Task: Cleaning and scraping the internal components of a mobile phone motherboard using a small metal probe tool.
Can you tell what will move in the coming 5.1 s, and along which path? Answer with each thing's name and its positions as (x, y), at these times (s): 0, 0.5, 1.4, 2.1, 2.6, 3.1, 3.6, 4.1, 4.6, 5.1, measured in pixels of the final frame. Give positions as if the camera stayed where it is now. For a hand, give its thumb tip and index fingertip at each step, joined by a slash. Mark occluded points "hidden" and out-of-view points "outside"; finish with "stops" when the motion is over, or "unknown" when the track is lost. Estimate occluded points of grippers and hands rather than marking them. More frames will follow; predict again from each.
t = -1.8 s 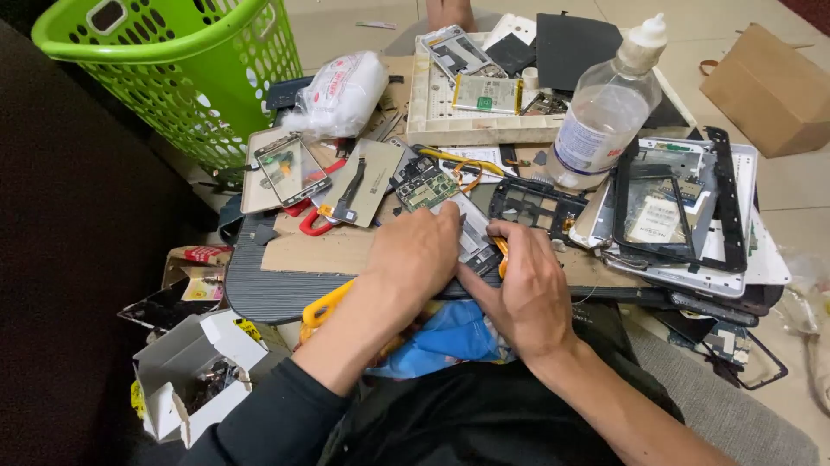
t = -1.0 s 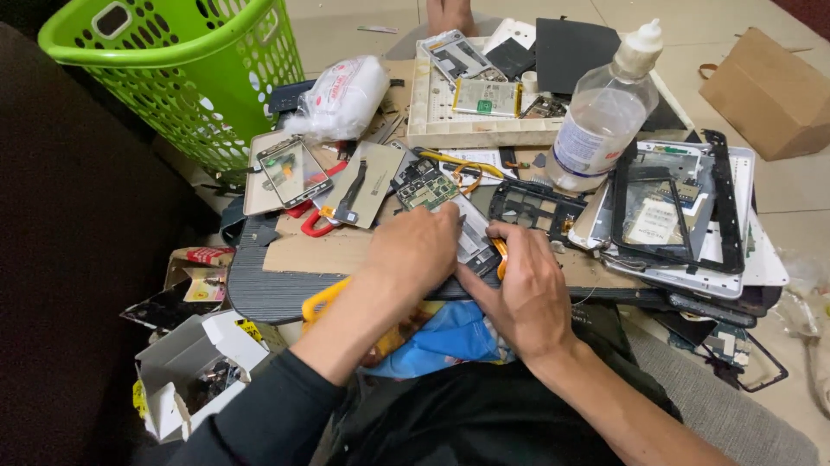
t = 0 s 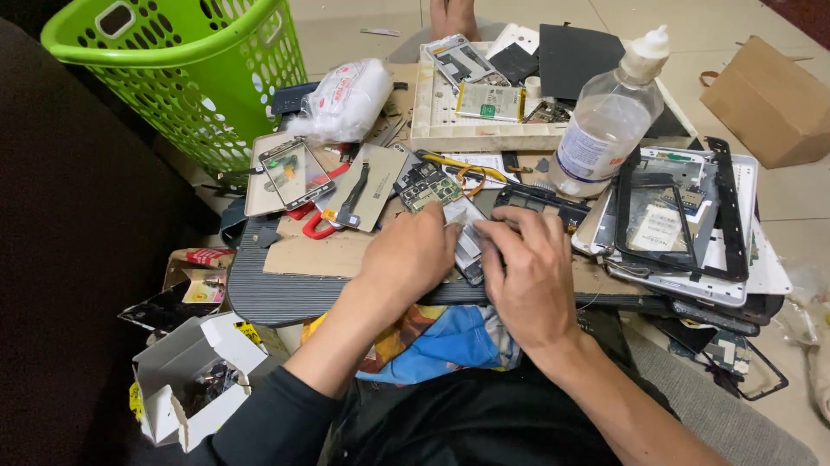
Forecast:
knife with yellow handle: hidden hidden (311, 274) (316, 269) (329, 274) (322, 291) (328, 274) (325, 280) (317, 279) (317, 262)
left hand: (451, 227)/(435, 233) (450, 227)/(430, 227) (456, 234)/(453, 230) (456, 232)/(454, 230) (451, 229)/(450, 221) (450, 224)/(438, 222) (458, 264)/(447, 225) (447, 223)/(440, 224) (447, 234)/(439, 220) (452, 250)/(451, 230)
right hand: (483, 238)/(477, 226) (469, 256)/(470, 230) (457, 281)/(497, 225) (460, 280)/(497, 225) (459, 279)/(495, 228) (458, 278)/(496, 237) (460, 280)/(495, 241) stops

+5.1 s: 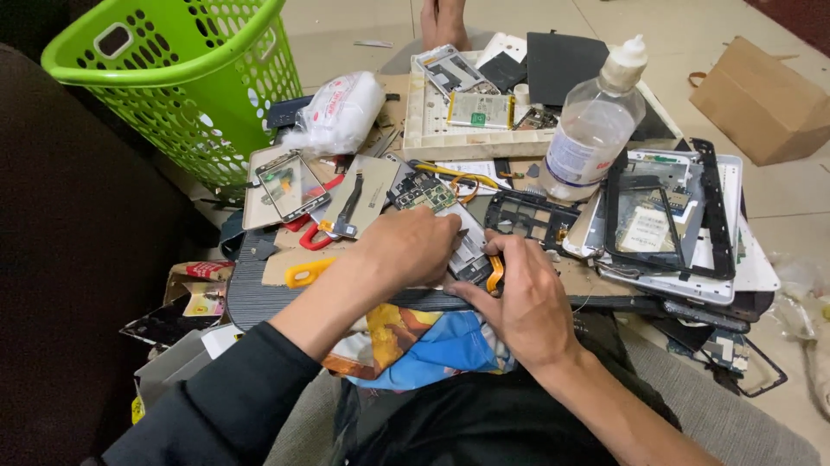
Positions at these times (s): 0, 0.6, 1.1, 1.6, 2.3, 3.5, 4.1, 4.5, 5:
knife with yellow handle: (313, 272) (319, 277) (315, 254) (328, 296) hidden hidden (365, 264) stops
thin metal probe tool: hidden hidden hidden hidden (422, 281) hidden (423, 241) (429, 252) (438, 253)
left hand: (445, 256)/(443, 237) (450, 266)/(444, 232) (451, 249)/(450, 241) (443, 237)/(439, 234) (401, 214)/(404, 204) (410, 252)/(412, 239) (437, 244)/(439, 238) (451, 256)/(453, 241) (455, 258)/(452, 247)
right hand: (452, 287)/(489, 249) (453, 288)/(489, 251) (453, 287)/(489, 253) (457, 284)/(491, 251) (446, 283)/(481, 249) (450, 277)/(472, 234) (448, 281)/(494, 219) (449, 282)/(491, 223) (448, 284)/(491, 226)

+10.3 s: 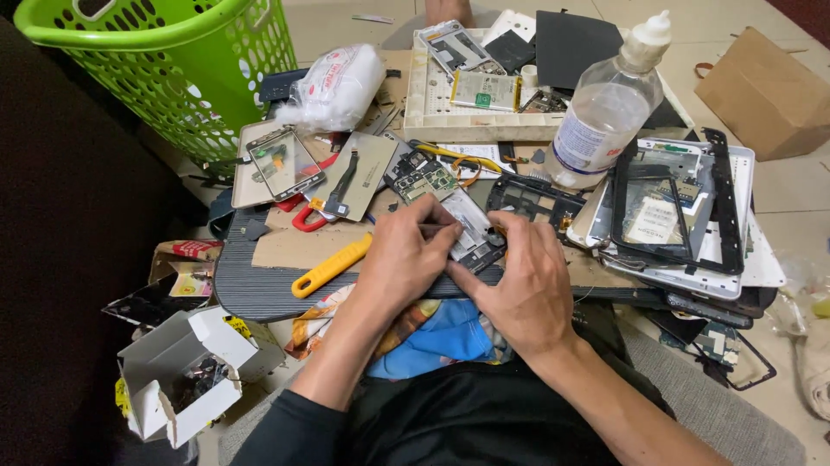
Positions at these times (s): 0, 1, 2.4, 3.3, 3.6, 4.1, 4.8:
right hand: (453, 269)/(491, 213) (484, 232)/(478, 225) (480, 239)/(475, 231) (491, 231)/(483, 232) (491, 230)/(487, 232) (493, 228)/(486, 232) (503, 224)/(493, 232)

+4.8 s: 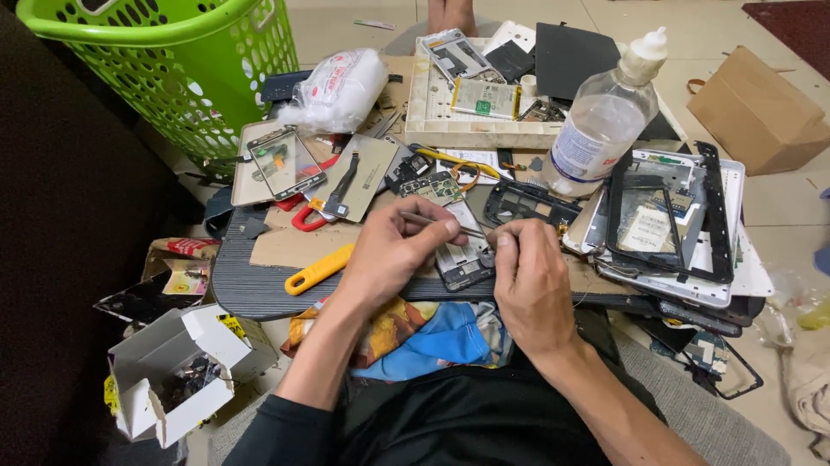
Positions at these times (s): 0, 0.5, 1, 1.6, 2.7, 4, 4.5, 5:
knife with yellow handle: (345, 255) (345, 255) (345, 255) (350, 235) stops
thin metal probe tool: (440, 225) (437, 222) (425, 224) (436, 240) stops
left hand: (456, 228)/(455, 224) (461, 234)/(449, 219) (454, 228)/(438, 219) (461, 243)/(448, 235) (452, 245)/(440, 242) (455, 244)/(444, 237) (451, 239)/(443, 234) (457, 245)/(445, 236)
right hand: (505, 230)/(495, 238) (506, 229)/(498, 240) (500, 231)/(507, 235) (448, 268)/(485, 216) (454, 258)/(484, 216) (458, 257)/(478, 218) (457, 257)/(476, 221) (476, 241)/(473, 223)

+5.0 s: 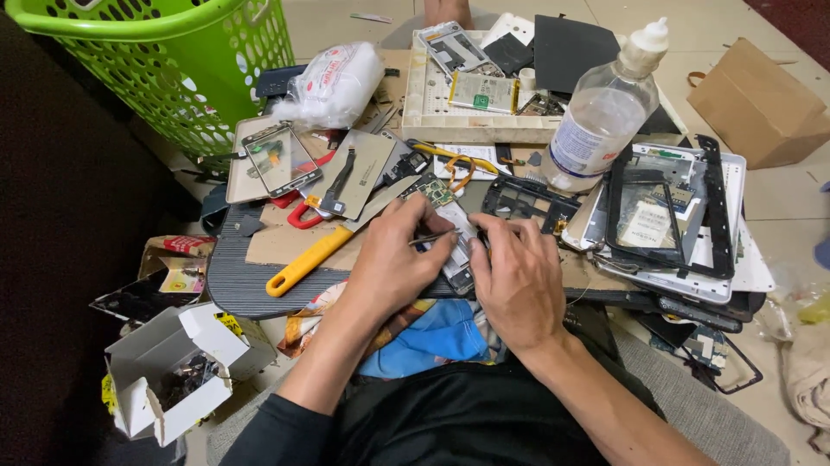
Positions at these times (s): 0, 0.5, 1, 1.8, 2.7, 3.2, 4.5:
opened phone with exposed green motherboard: (453, 225) (452, 226) (450, 226) (463, 195) (460, 200) stops
thin metal probe tool: (429, 238) (427, 239) (413, 228) (406, 224) (424, 234) (408, 229) (415, 226)
left hand: (453, 241)/(440, 232) (452, 238)/(440, 232) (439, 220)/(428, 215) (431, 212)/(432, 194) (453, 225)/(444, 225) (442, 231)/(430, 231) (451, 229)/(442, 221)
right hand: (472, 237)/(469, 218) (478, 236)/(469, 218) (453, 244)/(469, 212) (502, 153)/(457, 170) (500, 157)/(437, 171) stops

